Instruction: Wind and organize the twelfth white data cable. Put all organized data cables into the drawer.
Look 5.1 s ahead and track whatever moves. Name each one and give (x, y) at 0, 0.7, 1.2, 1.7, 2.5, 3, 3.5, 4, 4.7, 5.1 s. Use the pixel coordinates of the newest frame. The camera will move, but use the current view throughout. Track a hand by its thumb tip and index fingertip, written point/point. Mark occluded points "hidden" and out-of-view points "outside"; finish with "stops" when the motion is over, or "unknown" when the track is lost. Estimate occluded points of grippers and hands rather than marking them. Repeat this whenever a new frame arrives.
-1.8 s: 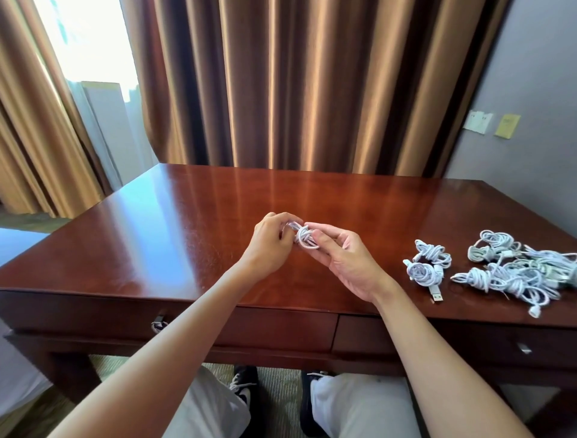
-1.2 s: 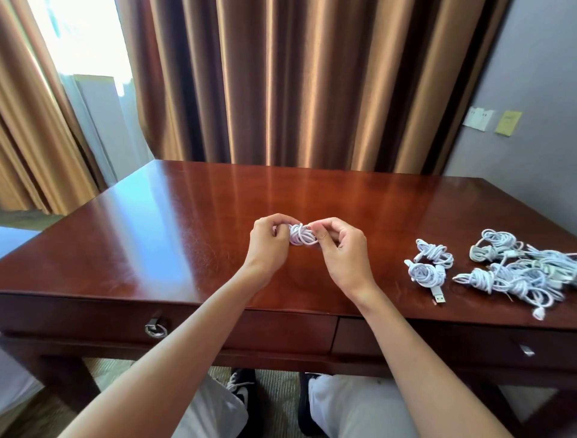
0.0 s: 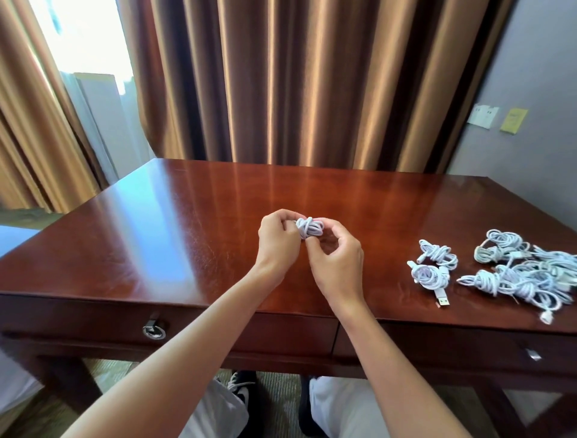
small coiled white cable: (309, 228) (303, 237) (306, 234) (313, 236) (298, 260) (251, 286) (239, 291) (239, 294) (220, 357) (231, 356)
wooden drawer with ring pull: (155, 321) (155, 321) (155, 321) (155, 321) (155, 321) (155, 321) (152, 320) (150, 331) (117, 379) (117, 383)
left hand: (285, 227)/(306, 223) (289, 224)/(301, 223) (292, 228)/(307, 224) (288, 231)/(297, 229) (264, 253)/(273, 257) (174, 341)/(165, 333) (159, 319)/(148, 332) (146, 334)/(127, 358) (103, 422)/(97, 427) (165, 407)/(145, 391)
right hand: (312, 237)/(309, 223) (304, 238)/(306, 232) (311, 222)/(302, 245) (322, 223)/(314, 242) (295, 253)/(292, 252) (244, 280)/(242, 279) (234, 284)/(232, 282) (232, 289)/(232, 285) (219, 352)/(214, 345) (223, 355)/(223, 354)

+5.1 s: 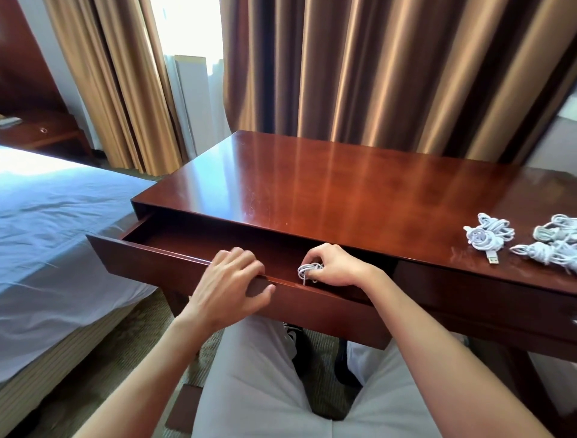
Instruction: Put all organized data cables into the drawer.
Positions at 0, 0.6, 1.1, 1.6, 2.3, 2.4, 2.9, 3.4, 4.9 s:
small coiled white cable: (310, 271) (317, 268) (327, 270) hidden hidden hidden (330, 269) stops
round white USB cable bundle: (485, 239) (485, 239) (485, 239) (485, 239) (468, 237) (461, 232) (343, 220) (276, 270) hidden
white USB cable bundle: (496, 226) (496, 226) (496, 226) (494, 225) (492, 224) (488, 222) (387, 220) (318, 286) hidden
wooden drawer with ring pull: (216, 287) (218, 305) stops
left hand: (271, 286)/(257, 276) (288, 276)/(254, 277) (326, 247)/(304, 252) (451, 238)/(451, 221) (469, 242)/(482, 230) (461, 237)/(472, 224) (348, 231)/(350, 216) (272, 278)/(277, 264) (558, 270)/(563, 246)
right hand: (303, 271)/(302, 272) (317, 267)/(311, 268) (334, 259)/(326, 245) (481, 236)/(472, 230) (484, 229)/(489, 225) (477, 229)/(486, 229) (378, 227)/(383, 220) (314, 300)/(315, 287) (571, 272)/outside

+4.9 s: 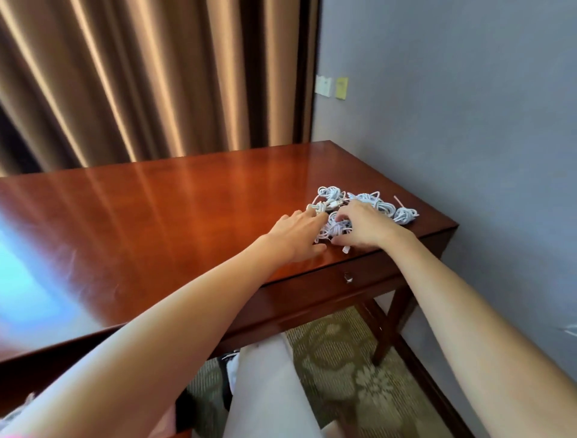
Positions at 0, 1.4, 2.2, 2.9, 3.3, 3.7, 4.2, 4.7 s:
looped white cable bundle: (338, 229) (14, 356) outside outside outside stops
off-white cable bundle: (324, 204) (324, 204) (324, 204) (324, 204) (324, 204) (324, 204) (303, 215) (31, 293)
bluish-white cable bundle: (345, 222) (345, 222) (345, 222) (345, 222) (345, 222) (345, 222) (324, 208) (82, 272)
left hand: (324, 245)/(321, 221) outside outside (88, 292)/(74, 293) (272, 234)/(265, 227) (326, 222)/(326, 192) (301, 230)/(301, 208) (25, 321)/(35, 297)
right hand: (332, 241)/(337, 219) outside/(12, 354) outside (108, 292)/(125, 286) (286, 239)/(294, 232) (338, 226)/(348, 212) (322, 211)/(333, 203) (73, 293)/(96, 273)

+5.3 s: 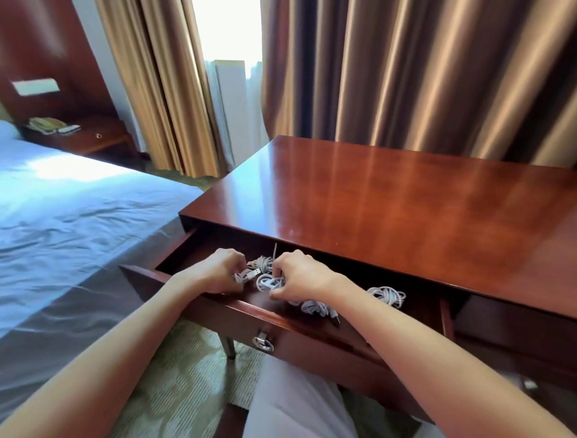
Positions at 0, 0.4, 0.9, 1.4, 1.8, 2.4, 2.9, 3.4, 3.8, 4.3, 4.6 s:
white cable bundle with thin plug: (262, 266) (262, 266) (271, 264) (245, 267) (241, 271) hidden hidden hidden hidden hidden hidden
looped white cable bundle: (302, 267) (302, 267) (292, 260) (273, 281) stops
off-white cable bundle: (245, 274) (239, 283) (230, 287) stops
bluish-white cable bundle: (270, 283) (261, 296) (265, 299) stops
left hand: (241, 286)/(244, 273) (230, 286)/(246, 284) (267, 269)/(276, 249) (244, 275)/(251, 261) (248, 269)/(250, 265) (343, 240)/(343, 243) (560, 253)/(550, 254) outside outside outside outside
right hand: (270, 295)/(277, 281) (260, 305)/(272, 291) (290, 281)/(288, 262) (290, 285)/(268, 285) (297, 272)/(277, 267) (373, 245)/(365, 249) outside outside outside outside outside

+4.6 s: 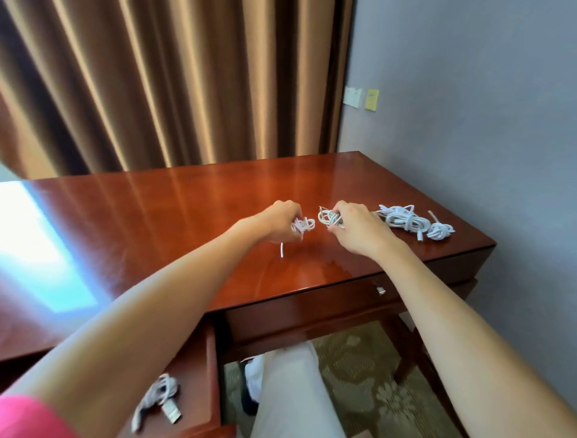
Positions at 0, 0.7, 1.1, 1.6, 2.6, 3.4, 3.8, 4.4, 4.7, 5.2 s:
small coiled white cable: (162, 351) (162, 351) (162, 351) (162, 351) (162, 351) (173, 350) (174, 352) (175, 355) stops
round white USB cable bundle: (56, 429) (56, 429) (56, 429) (56, 429) (56, 429) (56, 429) (56, 429) outside outside outside
white USB cable bundle: (159, 393) (159, 393) (159, 393) (159, 393) (159, 393) (174, 393) (176, 408) stops
white cable bundle: (302, 226) outside outside outside hidden outside stops
off-white coiled cable bundle: (330, 218) outside outside outside hidden outside stops
left hand: (303, 237)/(301, 218) outside outside outside outside (157, 404)/(168, 378) (94, 408)/(102, 369) (121, 435)/(115, 419) (117, 364)/(113, 363) (257, 262)/(253, 268)
right hand: (329, 225)/(333, 212) outside/(10, 326) outside outside (35, 388)/(29, 380) (179, 350)/(160, 342) (137, 371)/(121, 355) (121, 364)/(118, 353) (134, 337)/(133, 334) (277, 264)/(278, 260)

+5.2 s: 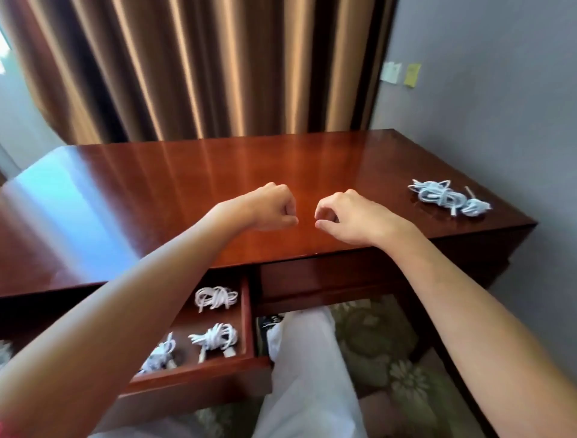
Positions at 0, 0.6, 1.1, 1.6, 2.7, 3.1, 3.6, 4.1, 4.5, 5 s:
long white cable bundle: (442, 198) (462, 193) (443, 194) (306, 195) (153, 316) (155, 320) (152, 340) (140, 355) (140, 355) hidden
ball-shaped white cable bundle: (475, 208) (483, 201) (476, 195) (341, 176) (115, 270) (118, 280) (124, 304) (118, 319) (139, 313) hidden
left hand: (295, 221)/(291, 226) (440, 213)/(457, 180) (433, 201)/(431, 197) (309, 208)/(306, 200) (168, 325)/(165, 301) (167, 334)/(163, 298) (162, 349)/(157, 316) (112, 329)/(115, 331) (149, 273)/(140, 286) (314, 213)/(312, 217)
right hand: (314, 222)/(315, 220) (479, 219)/(478, 196) (467, 204)/(475, 190) (327, 186)/(346, 177) (125, 276)/(153, 258) (124, 286)/(152, 267) (125, 310)/(152, 290) (119, 317)/(138, 296) (187, 259)/(189, 261) (348, 216)/(352, 215)

